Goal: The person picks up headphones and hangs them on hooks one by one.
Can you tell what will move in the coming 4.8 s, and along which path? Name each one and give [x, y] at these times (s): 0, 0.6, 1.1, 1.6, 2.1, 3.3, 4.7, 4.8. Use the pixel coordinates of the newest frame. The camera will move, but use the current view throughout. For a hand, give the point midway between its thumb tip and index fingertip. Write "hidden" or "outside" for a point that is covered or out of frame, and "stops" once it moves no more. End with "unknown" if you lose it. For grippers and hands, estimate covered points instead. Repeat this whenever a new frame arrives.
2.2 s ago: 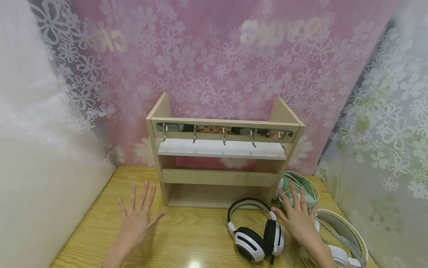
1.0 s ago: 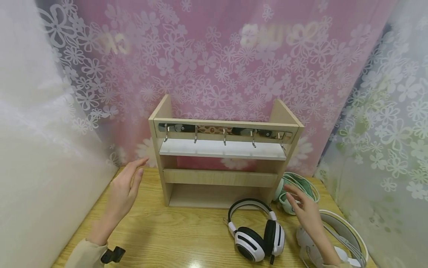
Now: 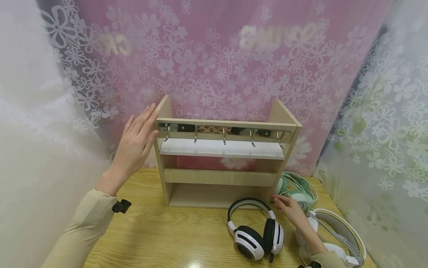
black and white headphones: [255, 230] [255, 230] [255, 230] [256, 231] [257, 235] [257, 238] [250, 219] [249, 218]
right hand: [276, 197] [274, 205] [272, 206] [273, 206] [270, 201] [266, 205] [270, 194] [270, 192]

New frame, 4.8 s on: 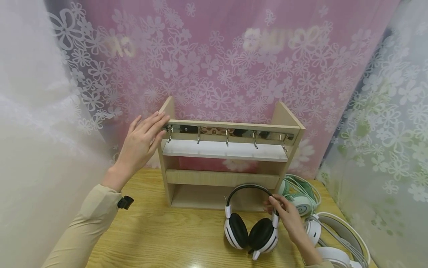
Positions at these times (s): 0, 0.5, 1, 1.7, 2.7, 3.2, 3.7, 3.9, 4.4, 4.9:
black and white headphones: [251, 220] [246, 213] [243, 209] [227, 202] [206, 196] [196, 194] [189, 193] [187, 191] [181, 186] [177, 182]
right hand: [273, 195] [271, 188] [269, 185] [253, 177] [232, 170] [224, 167] [217, 164] [215, 163] [209, 158] [205, 156]

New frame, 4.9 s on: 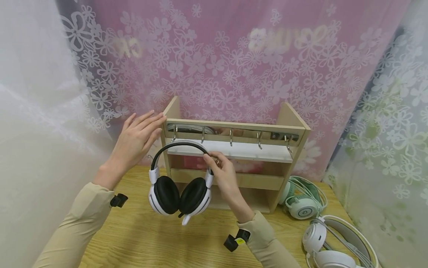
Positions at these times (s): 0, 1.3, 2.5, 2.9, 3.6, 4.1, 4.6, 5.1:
black and white headphones: [181, 181] [176, 173] stops
left hand: [168, 125] [168, 125] [168, 125] [169, 126] [176, 126] stops
right hand: [209, 156] [202, 151] [202, 151] [204, 153] [213, 153] [225, 154] [240, 159] [254, 163]

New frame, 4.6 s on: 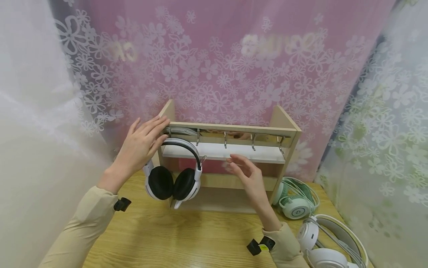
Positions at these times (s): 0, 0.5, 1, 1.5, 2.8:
right hand: [235, 160] [249, 164] [265, 168] [288, 171] [336, 194]

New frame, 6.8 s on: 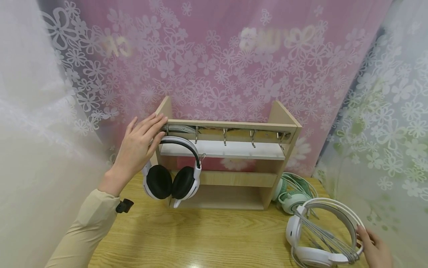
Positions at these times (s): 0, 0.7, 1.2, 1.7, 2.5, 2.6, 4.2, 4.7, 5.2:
white headphones with gray cable: [324, 234] [317, 234] [313, 234] [313, 233] [310, 224] [308, 221] [285, 206] [276, 205] [268, 203]
right hand: [358, 224] [351, 214] [345, 212] [343, 210] [341, 199] [339, 196] [313, 179] [304, 177] [295, 174]

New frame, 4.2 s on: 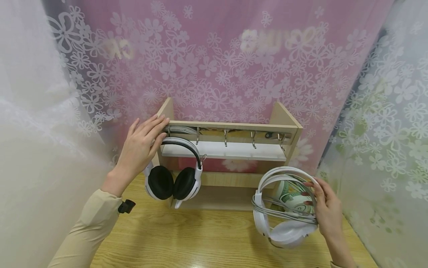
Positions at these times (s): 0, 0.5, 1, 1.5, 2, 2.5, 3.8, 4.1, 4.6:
white headphones with gray cable: [286, 207] [277, 205] [269, 204] [262, 204] [255, 202] [253, 199] [244, 188] [243, 186] [239, 183]
right hand: [314, 180] [305, 178] [296, 175] [290, 174] [283, 171] [281, 168] [272, 156] [271, 153] [268, 150]

